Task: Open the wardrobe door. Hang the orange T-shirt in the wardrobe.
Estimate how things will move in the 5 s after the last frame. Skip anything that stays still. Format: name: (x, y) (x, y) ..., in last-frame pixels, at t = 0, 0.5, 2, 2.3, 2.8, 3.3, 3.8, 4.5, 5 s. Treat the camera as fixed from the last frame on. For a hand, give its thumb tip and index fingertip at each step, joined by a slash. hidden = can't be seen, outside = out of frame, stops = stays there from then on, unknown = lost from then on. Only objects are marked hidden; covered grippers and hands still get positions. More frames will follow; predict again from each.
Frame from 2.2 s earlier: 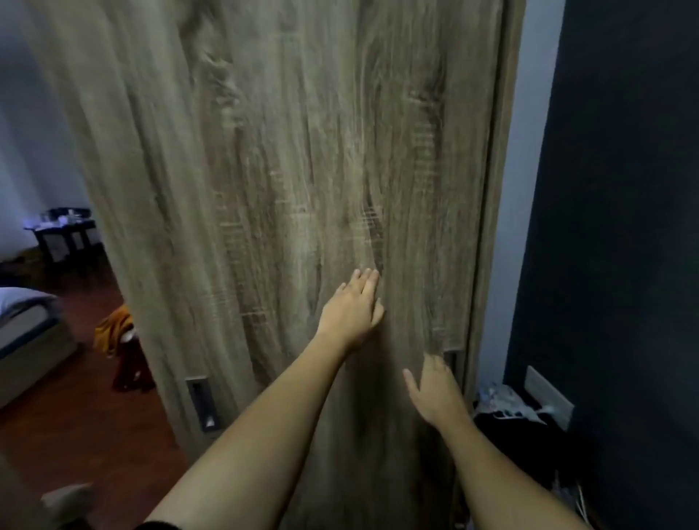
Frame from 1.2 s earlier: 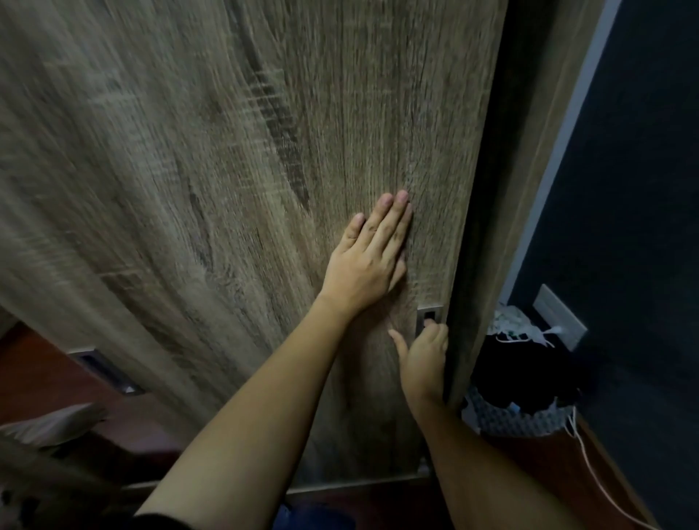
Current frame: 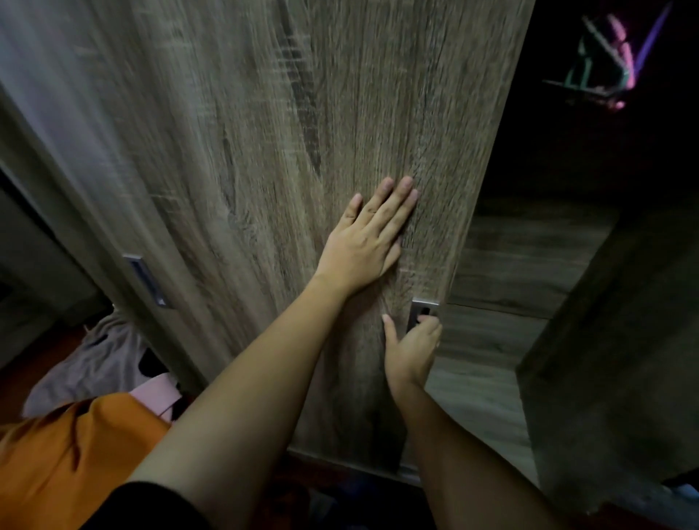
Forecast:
wooden sliding wardrobe door: (284, 153) (220, 144) (194, 105) stops
orange T-shirt: (71, 459) (71, 459) outside outside (345, 462) (630, 453) (617, 489) (525, 410) (579, 402)
left hand: (400, 231)/(408, 187) (336, 226)/(342, 182) outside outside outside (545, 273)/(562, 278) (676, 112)/outside (429, 163)/(423, 183) (446, 137)/(435, 120)
right hand: (386, 313)/(415, 318) (337, 310)/(363, 313) (51, 404)/(55, 410) (68, 451)/(101, 400) (402, 245)/(390, 199) (610, 227)/(582, 199) (612, 343)/(586, 325) (698, 265)/outside outside

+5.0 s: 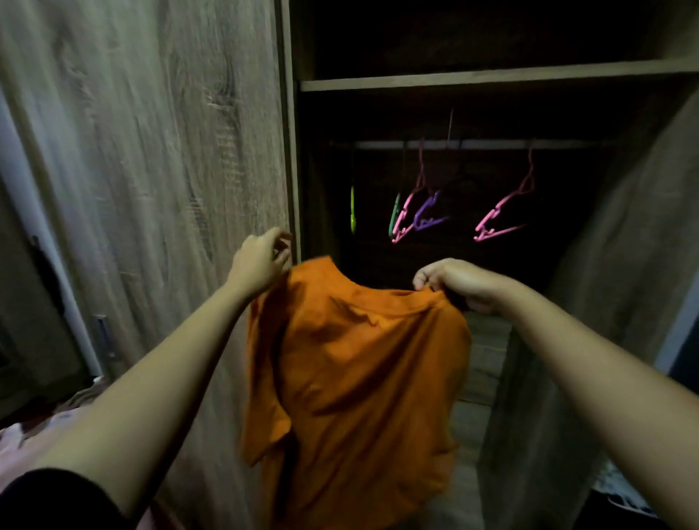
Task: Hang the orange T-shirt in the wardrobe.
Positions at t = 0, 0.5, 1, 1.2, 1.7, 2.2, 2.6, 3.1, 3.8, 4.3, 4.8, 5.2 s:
orange T-shirt: (360, 399) (408, 414) (371, 382) (346, 374) (335, 384) (367, 379) (371, 379) (366, 367) (467, 322) (457, 327) (413, 405) (419, 398)
lime green plastic hanger: (353, 208) (353, 208) (353, 208) (353, 208) (353, 208) (353, 208) (353, 208) (353, 208) (352, 208) (354, 195) (339, 313) (352, 331)
left hand: (288, 250)/(289, 242) (388, 297)/(381, 301) (372, 241)/(385, 240) (349, 230)/(361, 231) (329, 221)/(341, 223) (298, 256)/(310, 255) (336, 267)/(332, 266) (334, 246)/(333, 266) (358, 185)/(346, 183) (356, 205)/(355, 202) (310, 321)/(311, 313) (315, 341)/(317, 332)
right hand: (434, 292)/(417, 292) (397, 261)/(374, 282) (433, 365)/(429, 368) (408, 336)/(411, 336) (329, 333)/(341, 325) (427, 274)/(421, 272) (451, 279)/(434, 261) (446, 305)/(440, 288) (459, 270)/(446, 259) (473, 276)/(457, 253) (445, 314)/(434, 291) (422, 324)/(405, 294)

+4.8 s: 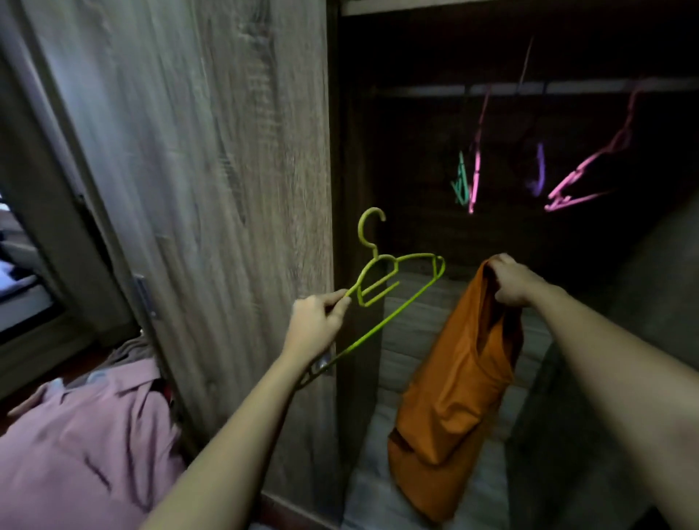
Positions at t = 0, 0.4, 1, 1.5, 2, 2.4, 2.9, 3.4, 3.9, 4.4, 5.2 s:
orange T-shirt: (453, 393) (462, 388) (447, 389) (504, 401) (458, 400) (432, 408) (441, 418) (436, 379) (438, 362) (441, 372) (372, 334)
lime green plastic hanger: (377, 290) (391, 311) (425, 260) (476, 262) (466, 291) (454, 296) (453, 279) (452, 246) (479, 218) (445, 231) (403, 217)
left hand: (346, 298)/(346, 289) (350, 322)/(352, 311) (395, 299)/(390, 280) (397, 368)/(383, 352) (425, 291)/(428, 280) (415, 294)/(417, 265) (379, 287)/(376, 277) (371, 255)/(378, 252) (335, 296)/(327, 291) (394, 248)/(376, 257) (371, 228)/(353, 241)
right hand: (499, 297)/(487, 269) (472, 307)/(453, 271) (454, 231)/(460, 234) (506, 246)/(517, 245) (487, 273)/(496, 279) (506, 277)/(520, 308) (502, 278)/(499, 286) (531, 257)/(519, 256) (562, 243)/(556, 247) (522, 239)/(518, 243) (419, 212)/(405, 224)

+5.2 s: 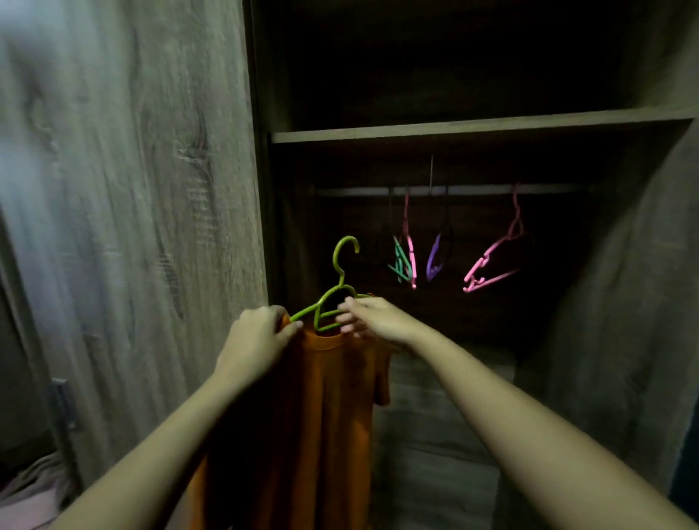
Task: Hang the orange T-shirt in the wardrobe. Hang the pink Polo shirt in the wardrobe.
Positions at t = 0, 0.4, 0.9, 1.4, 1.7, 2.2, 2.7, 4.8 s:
orange T-shirt: (306, 432) (318, 396) (334, 379) (345, 319) (348, 326) (353, 358) (331, 347) (331, 347)
lime green plastic hanger: (334, 306) (328, 274) (338, 244) (333, 208) (335, 220) (338, 227) hidden (334, 228)
pink polo shirt: (27, 511) (27, 511) (27, 511) (27, 511) (27, 511) (27, 511) (27, 511) (379, 478)
left hand: (301, 320)/(285, 334) (310, 298)/(300, 305) (333, 312)/(329, 275) (346, 247)/(346, 223) (355, 262)/(355, 242) (349, 295)/(325, 262) (139, 458)/(135, 416) (299, 415)/(295, 397)
right hand: (346, 302)/(336, 312) (312, 281)/(305, 286) (315, 247)/(322, 251) (322, 208)/(327, 221) (330, 223)/(329, 233) (336, 222)/(341, 216) (195, 363)/(192, 356) (381, 315)/(389, 320)

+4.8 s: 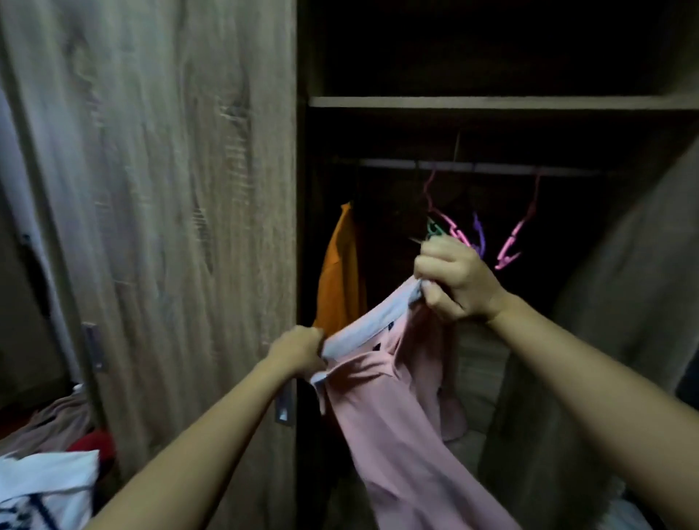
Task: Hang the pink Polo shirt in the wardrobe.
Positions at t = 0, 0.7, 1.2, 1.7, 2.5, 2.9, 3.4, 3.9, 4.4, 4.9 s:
pink polo shirt: (399, 415) (397, 433) (411, 402) (489, 377) (483, 378) (464, 416) (430, 414) (456, 442) (475, 478) (441, 468)
mint green plastic hanger: (433, 229) (433, 229) (433, 229) (432, 241) (404, 224) (379, 298) (381, 354) (391, 307) (445, 364) (448, 354)
left hand: (326, 360)/(321, 346) (343, 309)/(349, 302) (354, 280)/(362, 282) (431, 224)/(428, 234) (417, 223)/(414, 220) (365, 310)/(369, 302) (369, 365)/(372, 357) (394, 391)/(389, 372) (345, 404)/(347, 405) (340, 389)/(352, 376)
right hand: (421, 269)/(424, 276) (476, 332)/(476, 325) (508, 319)/(476, 316) (504, 301)/(484, 297) (517, 300)/(503, 289) (495, 328)/(477, 306) (419, 348)/(395, 322) (432, 297)/(443, 293) (487, 355)/(493, 353) (491, 344)/(502, 348)

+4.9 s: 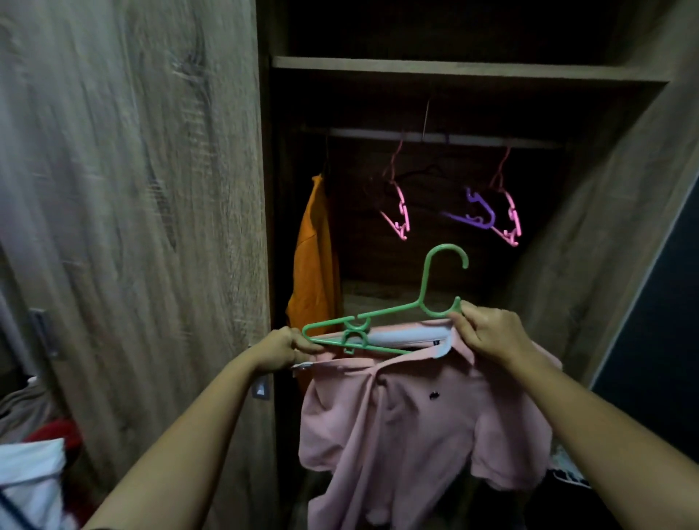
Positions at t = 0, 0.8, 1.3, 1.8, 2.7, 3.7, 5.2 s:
pink polo shirt: (410, 426) (421, 416) (381, 395) (368, 394) (381, 375) (351, 324) (339, 277)
mint green plastic hanger: (415, 322) (395, 293) (393, 273) (384, 262) (386, 244) (365, 207) (347, 150)
left hand: (312, 362)/(323, 349) (371, 337)/(379, 317) (326, 280)/(303, 294) (296, 283)/(293, 280) (278, 293)/(289, 271) (365, 281)/(363, 244) (256, 277)/(237, 254)
right hand: (454, 309)/(464, 312) (419, 288)/(429, 287) (434, 278)/(428, 261) (450, 272)/(462, 284) (448, 251)/(453, 258) (365, 233)/(358, 232) (279, 224)/(272, 214)

